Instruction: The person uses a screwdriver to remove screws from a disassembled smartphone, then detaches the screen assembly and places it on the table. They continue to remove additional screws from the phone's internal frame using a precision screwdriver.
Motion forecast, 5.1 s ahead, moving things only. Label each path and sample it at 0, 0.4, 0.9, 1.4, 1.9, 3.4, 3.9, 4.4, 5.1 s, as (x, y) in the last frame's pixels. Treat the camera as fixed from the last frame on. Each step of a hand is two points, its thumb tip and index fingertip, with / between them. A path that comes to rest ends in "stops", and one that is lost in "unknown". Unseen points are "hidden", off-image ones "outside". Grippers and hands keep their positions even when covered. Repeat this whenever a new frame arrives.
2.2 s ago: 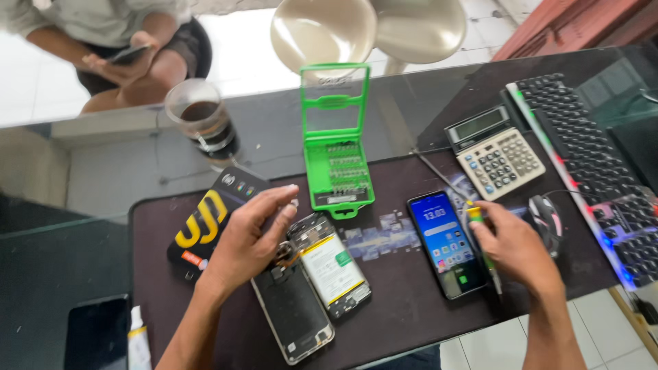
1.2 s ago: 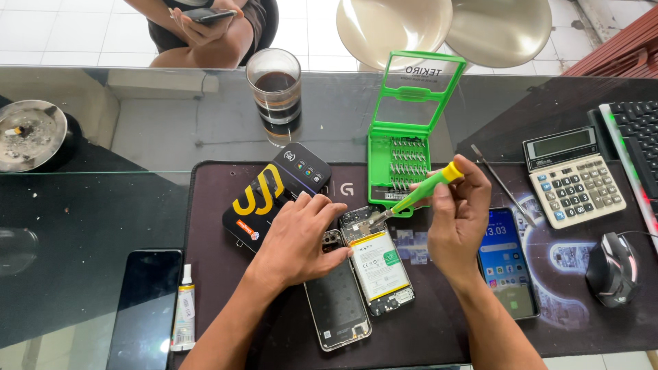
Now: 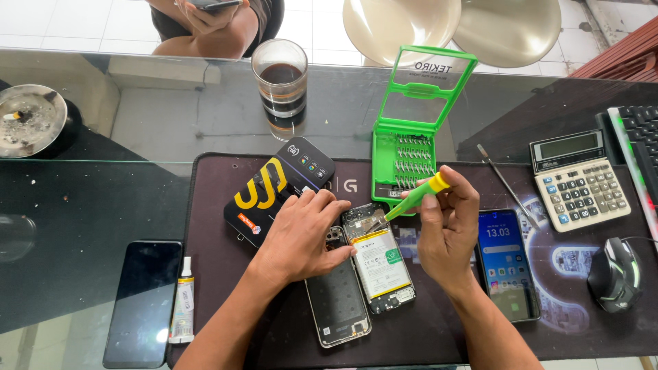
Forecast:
green and yellow precision screwdriver: (410, 200) (396, 213) (386, 213) (446, 197) (461, 210) (608, 194) (585, 195) (573, 191) (573, 191)
small metal screwdriver bit: (368, 228) (368, 228) (368, 229) (368, 229) (396, 253) (393, 154) (386, 164) stops
left hand: (349, 250)/(348, 205) (348, 250)/(348, 205) (347, 250)/(348, 205) (372, 230)/(372, 228) (399, 252)/(392, 258) (398, 158)/(381, 162) (395, 162)/(375, 165) (389, 153)/(374, 159) (395, 161)/(381, 165)
right hand: (430, 201)/(445, 171) (402, 219)/(423, 187) (376, 222)/(402, 191) (450, 192)/(508, 167) (473, 197)/(512, 169) (636, 175)/outside (602, 177)/(648, 165) (586, 172)/(628, 156) (585, 172)/(627, 155)

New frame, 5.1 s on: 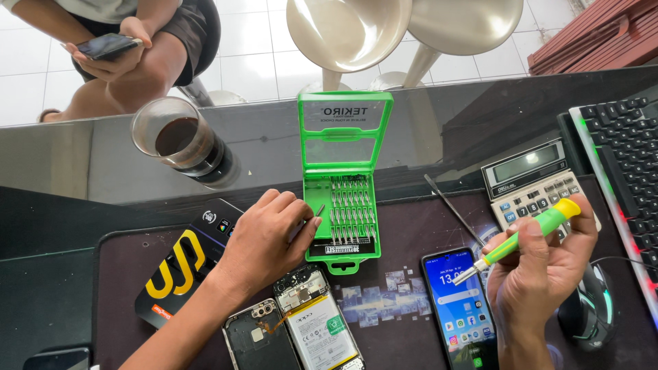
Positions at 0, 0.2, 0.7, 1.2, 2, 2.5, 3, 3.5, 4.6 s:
green and yellow precision screwdriver: (517, 241) (517, 241) (516, 239) (515, 240) (515, 242) (511, 243) (511, 244) (512, 245) (475, 261)
left hand: (318, 219)/(302, 226) (318, 220)/(302, 227) (314, 216)/(301, 223) (328, 231)/(317, 234) (339, 251)/(320, 243) (344, 246)/(349, 251) (350, 240)/(353, 245) (340, 246)/(350, 253) (331, 246)/(348, 249)
right hand: (527, 220)/(575, 195) (528, 220)/(574, 196) (526, 220)/(571, 195) (526, 220)/(572, 195) (525, 221)/(570, 196) (522, 224)/(567, 198) (521, 225)/(563, 197) (523, 225)/(565, 199) (473, 231)/(488, 189)

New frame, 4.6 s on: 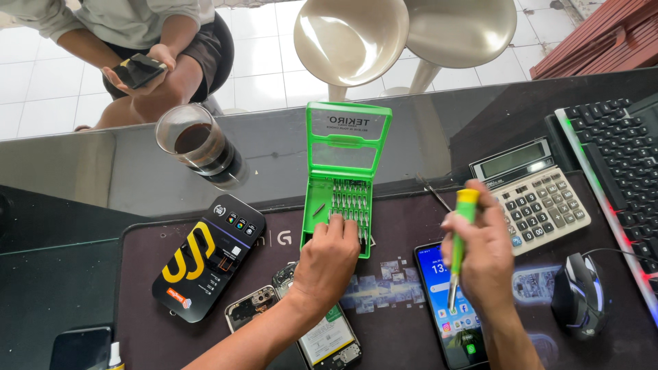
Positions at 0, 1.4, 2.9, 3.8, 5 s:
green and yellow precision screwdriver: (460, 247) (388, 228) (349, 249) (312, 281) (292, 290)
small metal screwdriver bit: hidden (313, 264) (300, 270) (265, 308) hidden
left hand: (330, 239)/(345, 241) (304, 272)/(302, 272) (290, 301)/(284, 285) (267, 300)/(269, 296) (271, 327)/(279, 320)
right hand: (456, 218)/(470, 180) (410, 216)/(440, 203) (361, 235)/(379, 234) (302, 287)/(336, 258) (286, 295)/(306, 267)

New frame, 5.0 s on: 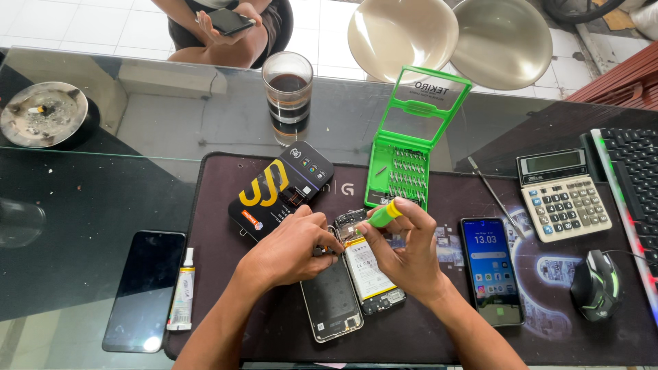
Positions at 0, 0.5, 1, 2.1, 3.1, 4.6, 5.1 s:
green and yellow precision screwdriver: (377, 219) (369, 222) (362, 217) (356, 214) (366, 218) (370, 208) (374, 204)
right hand: (366, 226)/(400, 198) (355, 232)/(383, 203) (349, 226)/(365, 205) (355, 207)/(358, 187) (366, 215)/(373, 189) (351, 226)/(358, 186) (359, 219)/(375, 176)

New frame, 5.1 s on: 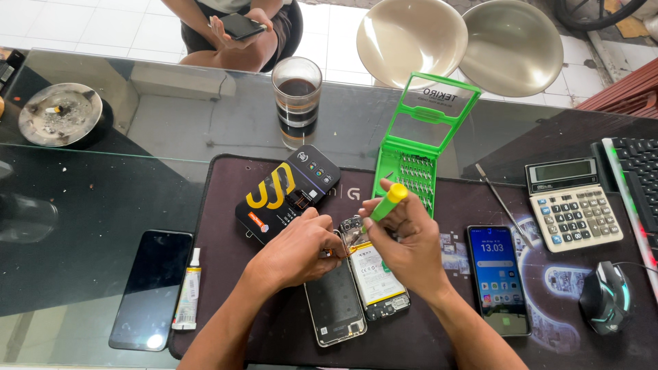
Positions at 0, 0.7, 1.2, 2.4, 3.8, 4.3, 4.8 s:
green and yellow precision screwdriver: (380, 210) (390, 202) (380, 207) (384, 206) (443, 226) (389, 263) (389, 263)
small metal screwdriver bit: hidden hidden hidden (347, 242) (429, 285) (409, 326) (408, 325)
left hand: (337, 263)/(336, 264) (341, 259)/(339, 262) (340, 262)/(337, 265) (338, 260)/(333, 265) (349, 260)/(342, 256) (347, 266)/(333, 266) (339, 238)/(338, 235)
right hand: (365, 224)/(381, 181) (376, 213)/(397, 173) (366, 219)/(382, 179) (368, 202)/(404, 172) (440, 187)/(457, 165) (357, 248)/(370, 222) (360, 251)/(369, 221)

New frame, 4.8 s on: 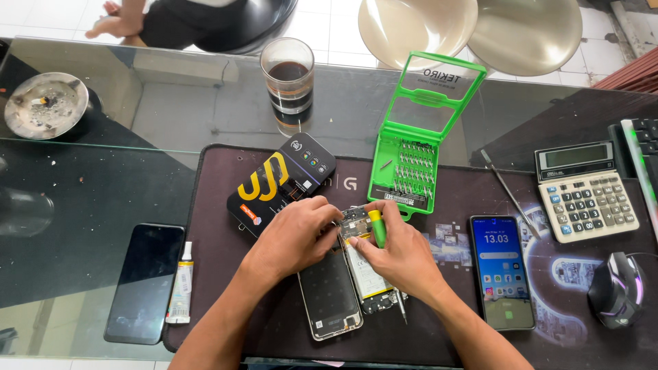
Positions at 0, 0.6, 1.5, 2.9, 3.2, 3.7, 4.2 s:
green and yellow precision screwdriver: (387, 257) (389, 260) (389, 259) (445, 236) (465, 230) stops
small metal screwdriver bit: (405, 321) (413, 322) (417, 320) (457, 302) (469, 296) (472, 291) (469, 291)
left hand: (335, 231)/(333, 228) (344, 236)/(337, 237) (348, 239)/(340, 237) (345, 233)/(338, 231) (361, 194)/(356, 193) (377, 150)/(375, 155) (374, 152)/(374, 155)
right hand: (356, 245)/(366, 212) (364, 251)/(368, 215) (364, 249)/(368, 214) (410, 217)/(425, 183) (434, 200)/(453, 172) (440, 197)/(460, 170) (439, 199)/(457, 174)

